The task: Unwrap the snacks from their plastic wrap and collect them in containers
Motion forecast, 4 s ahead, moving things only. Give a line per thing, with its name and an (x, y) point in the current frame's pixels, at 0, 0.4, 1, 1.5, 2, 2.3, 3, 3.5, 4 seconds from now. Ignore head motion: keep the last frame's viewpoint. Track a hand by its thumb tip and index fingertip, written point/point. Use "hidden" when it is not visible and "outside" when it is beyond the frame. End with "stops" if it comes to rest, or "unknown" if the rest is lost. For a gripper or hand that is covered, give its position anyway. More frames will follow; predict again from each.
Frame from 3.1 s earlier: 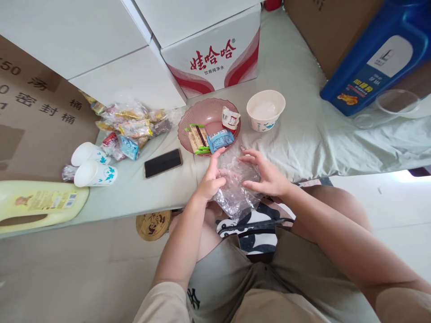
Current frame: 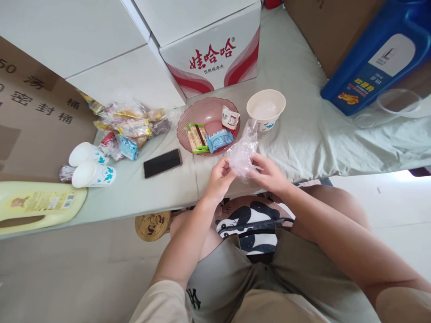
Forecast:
clear plastic wrap: (243, 154) (241, 158) (240, 161) (242, 134) (282, 83) (278, 103) (275, 109) (272, 113) (272, 113)
left hand: (241, 169)/(237, 165) (246, 170)/(241, 163) (228, 153)/(228, 159) (242, 138)/(233, 137) (267, 94)/(280, 81) (266, 113)/(277, 107) unknown
right hand: (242, 170)/(241, 166) (244, 171)/(240, 160) (251, 163)/(234, 158) (250, 153)/(243, 155) (253, 156)/(244, 158) (254, 156)/(244, 158) (257, 154)/(247, 156) (263, 150)/(253, 153) (254, 156)/(246, 159)

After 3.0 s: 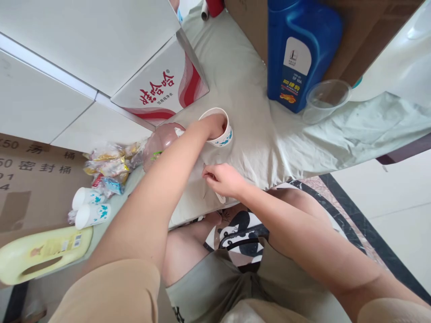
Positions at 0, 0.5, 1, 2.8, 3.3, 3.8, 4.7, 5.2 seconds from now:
blue snack packets: (113, 186) (113, 186) (113, 186) (93, 188) (102, 155) (192, 168) (193, 174) (196, 177)
clear plastic wrap: hidden hidden hidden hidden (101, 159) (186, 169) (180, 177) (184, 181)
right hand: (209, 178)/(203, 181) (214, 174)/(208, 177) (209, 179)/(204, 182) (203, 181)/(200, 182) (205, 180)/(202, 183) (204, 173)/(201, 176) (190, 188)/(191, 182) (192, 191)/(199, 187)

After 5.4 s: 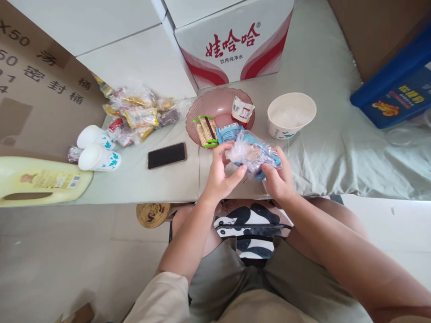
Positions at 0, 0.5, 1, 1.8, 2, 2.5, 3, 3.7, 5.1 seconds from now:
blue snack packets: (257, 154) (249, 152) (243, 152) (246, 153) (247, 155) (243, 155) (233, 154) (228, 147) (237, 153)
clear plastic wrap: (248, 154) (253, 155) (248, 157) (249, 158) (250, 159) (246, 158) (238, 156) (233, 148) (242, 157)
white-handled craft knife: (263, 179) (263, 179) (263, 179) (263, 179) (263, 179) (263, 179) (263, 179) (264, 160) (250, 158)
left hand: (245, 169)/(234, 147) (242, 166)/(250, 155) (239, 163)/(247, 158) (241, 164)/(250, 162) (245, 169)/(255, 165) (249, 169)/(243, 165) (240, 162)/(221, 145) (237, 159)/(215, 143) (242, 162)/(230, 146)
right hand: (261, 162)/(266, 165) (256, 158)/(259, 159) (251, 161)/(256, 161) (253, 164)/(258, 163) (255, 164)/(260, 163) (248, 162)/(260, 166) (259, 158)/(264, 157) (265, 159)/(259, 160) (253, 164)/(253, 163)

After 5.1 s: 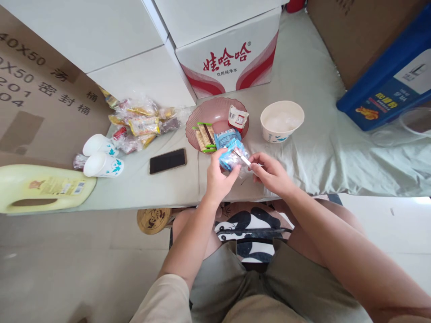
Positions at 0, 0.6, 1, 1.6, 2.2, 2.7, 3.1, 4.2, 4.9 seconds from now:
blue snack packets: (233, 156) (231, 155) (219, 152) (231, 162) (236, 167) (239, 176) (237, 178) (241, 179) (241, 179)
clear plastic wrap: (238, 160) (237, 159) (223, 153) (233, 166) (234, 167) (235, 175) (233, 178) (236, 179) (232, 179)
white-handled craft knife: (245, 161) (246, 160) (245, 163) (259, 159) (274, 159) stops
left hand: (239, 165)/(227, 150) (239, 164)/(225, 151) (226, 159)/(207, 147) (235, 168)/(223, 154) (235, 166)/(230, 157) (241, 178)/(241, 165) (225, 165)/(226, 161) (231, 167)/(233, 170) (222, 162)/(221, 165)
right hand: (248, 166)/(249, 165) (250, 166)/(249, 166) (249, 167)/(248, 167) (261, 161)/(260, 160) (251, 169)/(249, 164) (249, 179)/(242, 163) (249, 179)/(242, 166) (255, 174)/(245, 166) (263, 164)/(255, 162)

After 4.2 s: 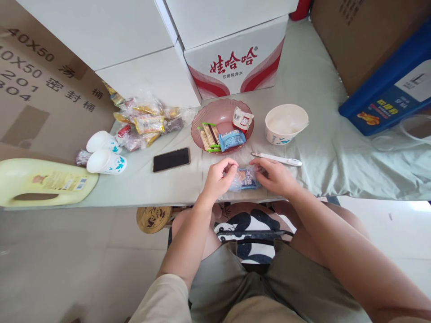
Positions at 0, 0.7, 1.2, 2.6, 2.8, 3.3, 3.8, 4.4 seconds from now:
blue snack packets: (245, 179) (245, 178) (245, 178) (246, 176) (245, 176) (242, 174) (246, 178) (247, 170)
clear plastic wrap: (243, 177) (240, 177) (242, 178) (240, 183) (238, 194) (238, 194) (231, 192) (237, 185)
left hand: (236, 166)/(237, 169) (227, 161)/(226, 164) (236, 169)/(234, 168) (243, 187)/(242, 180) (240, 188)/(239, 184) (237, 186)/(241, 170) (231, 178)/(234, 163) (242, 173)/(240, 159)
right hand: (259, 174)/(248, 166) (267, 164)/(260, 162) (259, 166)/(259, 162) (265, 167)/(259, 165) (259, 174)/(255, 176) (255, 178)/(248, 174) (250, 188)/(239, 170) (254, 178)/(242, 163)

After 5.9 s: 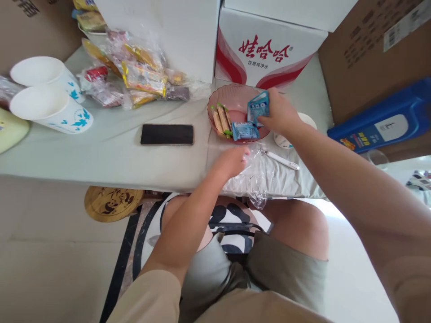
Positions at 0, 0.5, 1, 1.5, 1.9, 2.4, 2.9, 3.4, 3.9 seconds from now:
blue snack packets: (258, 108) (248, 115) (243, 114) (241, 119) stops
clear plastic wrap: (251, 176) (248, 176) (248, 176) (239, 178) (241, 174) (280, 182) (243, 162) (300, 179) (290, 183)
left hand: (244, 162)/(251, 158) (244, 160)/(253, 156) (245, 160)/(253, 156) (242, 160)/(249, 155) (225, 150)/(228, 148) (240, 191)/(244, 177) (220, 167)/(220, 160) (244, 176)/(248, 171) (211, 153)/(210, 148)
right hand: (259, 118)/(262, 100) (251, 113)/(251, 106) (242, 114)/(241, 108) (262, 165)/(255, 162) (261, 181)/(255, 177) (265, 182)/(258, 177) (257, 193)/(253, 177) (265, 186)/(261, 175) (270, 186)/(271, 190)

